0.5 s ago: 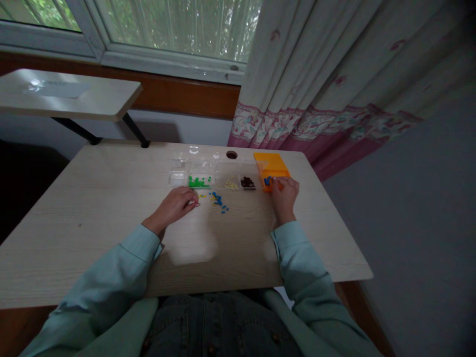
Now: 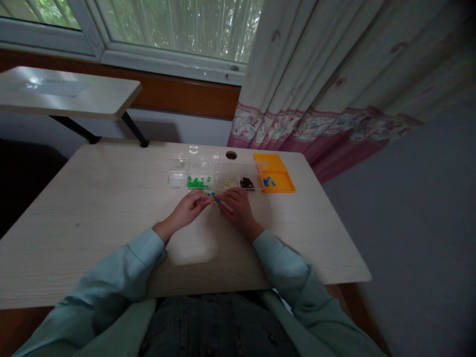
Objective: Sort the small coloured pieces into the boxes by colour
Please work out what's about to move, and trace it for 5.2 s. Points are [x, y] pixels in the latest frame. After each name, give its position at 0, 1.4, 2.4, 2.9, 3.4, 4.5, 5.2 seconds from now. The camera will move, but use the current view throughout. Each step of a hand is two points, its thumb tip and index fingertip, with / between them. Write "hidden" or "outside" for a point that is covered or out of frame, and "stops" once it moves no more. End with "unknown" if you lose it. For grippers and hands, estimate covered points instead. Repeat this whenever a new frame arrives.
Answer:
small blue piece: [216, 197] [270, 181] hidden hidden hidden hidden hidden
right hand: [221, 203]/[216, 197] [275, 179]/[273, 178] [242, 186]/[238, 184] [229, 192]/[226, 191] [231, 192]/[228, 191] [230, 192]/[228, 192] [226, 197]/[222, 195]

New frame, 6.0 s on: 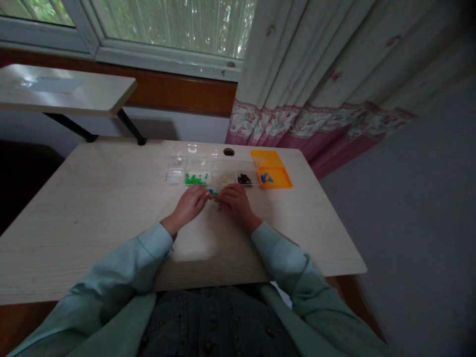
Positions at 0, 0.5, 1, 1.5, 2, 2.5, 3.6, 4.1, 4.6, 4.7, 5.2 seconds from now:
small blue piece: [214, 196] [267, 177] hidden hidden hidden hidden hidden hidden hidden hidden hidden
small blue piece: hidden hidden hidden hidden hidden hidden [217, 197] [245, 187] [269, 178] hidden hidden
left hand: [209, 194]/[209, 199] [209, 195]/[211, 198] [213, 201]/[213, 199] [220, 212]/[219, 206] [220, 210]/[220, 205] [220, 208]/[217, 208] [214, 197]/[214, 200] [215, 197]/[216, 197] [212, 198]/[217, 195] [214, 200]/[217, 196] [220, 208]/[220, 201]
right hand: [219, 199]/[215, 198] [273, 174]/[270, 179] [273, 173]/[268, 177] [238, 186]/[235, 186] [237, 186]/[234, 187] [236, 187]/[233, 188] [219, 202]/[216, 201] unknown

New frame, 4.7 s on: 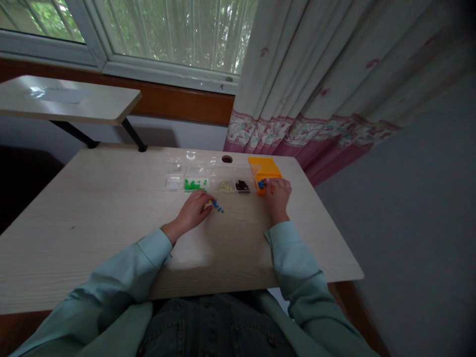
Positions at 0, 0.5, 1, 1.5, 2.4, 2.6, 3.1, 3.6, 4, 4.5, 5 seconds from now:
small blue piece: hidden hidden hidden [222, 197] [238, 189] [250, 182] [267, 185] hidden hidden hidden hidden
right hand: [268, 181]/[264, 182] [235, 193]/[232, 192] [236, 193]/[233, 193] [226, 201]/[222, 196] [239, 190]/[237, 190] [252, 184]/[251, 184] [272, 183]/[270, 185] [270, 183]/[268, 185] [265, 184]/[263, 185] [263, 184]/[260, 186] [247, 188]/[245, 189]

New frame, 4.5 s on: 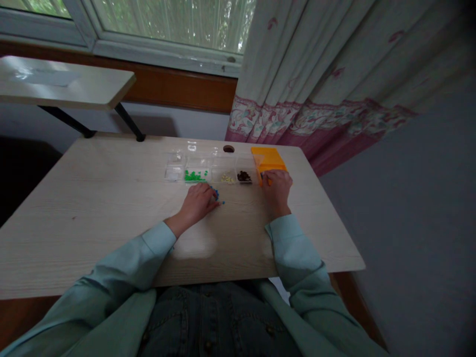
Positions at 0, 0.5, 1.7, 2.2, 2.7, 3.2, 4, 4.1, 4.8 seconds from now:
left hand: [218, 203]/[215, 198] [217, 201]/[215, 200] [214, 196]/[217, 194] [215, 200]/[217, 196] [216, 202]/[214, 195] [215, 201]/[214, 195] [215, 198]/[213, 198] [216, 198]/[213, 198] [211, 188]/[209, 195]
right hand: [265, 175]/[263, 177] [249, 179]/[247, 180] [249, 178]/[248, 179] [273, 176]/[271, 177] [265, 174]/[262, 176] [251, 178]/[249, 180] [249, 179]/[246, 180] [248, 179]/[245, 180] [214, 195]/[213, 193]

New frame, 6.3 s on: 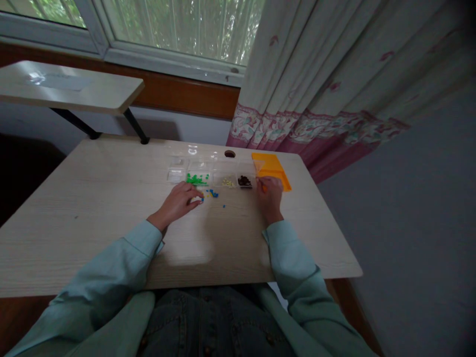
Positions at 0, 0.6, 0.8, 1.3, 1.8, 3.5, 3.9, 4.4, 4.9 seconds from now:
left hand: [202, 202]/[204, 198] [206, 200]/[203, 200] [208, 201]/[206, 200] [208, 206]/[207, 201] [209, 201]/[206, 202] [202, 199]/[202, 196] [215, 200]/[217, 193] [214, 199]/[214, 197] [215, 201]/[213, 196]
right hand: [259, 181]/[257, 179] [218, 200]/[215, 198] stops

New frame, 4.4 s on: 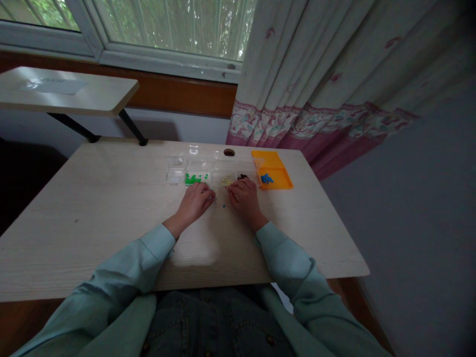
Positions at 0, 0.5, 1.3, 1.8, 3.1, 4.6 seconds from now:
small yellow piece: hidden hidden [212, 193] [213, 194] [231, 184] hidden
right hand: [229, 191]/[225, 190] [226, 193]/[222, 192] [216, 198]/[213, 192] [216, 198]/[214, 196] [233, 187]/[230, 186] [215, 201]/[213, 196]

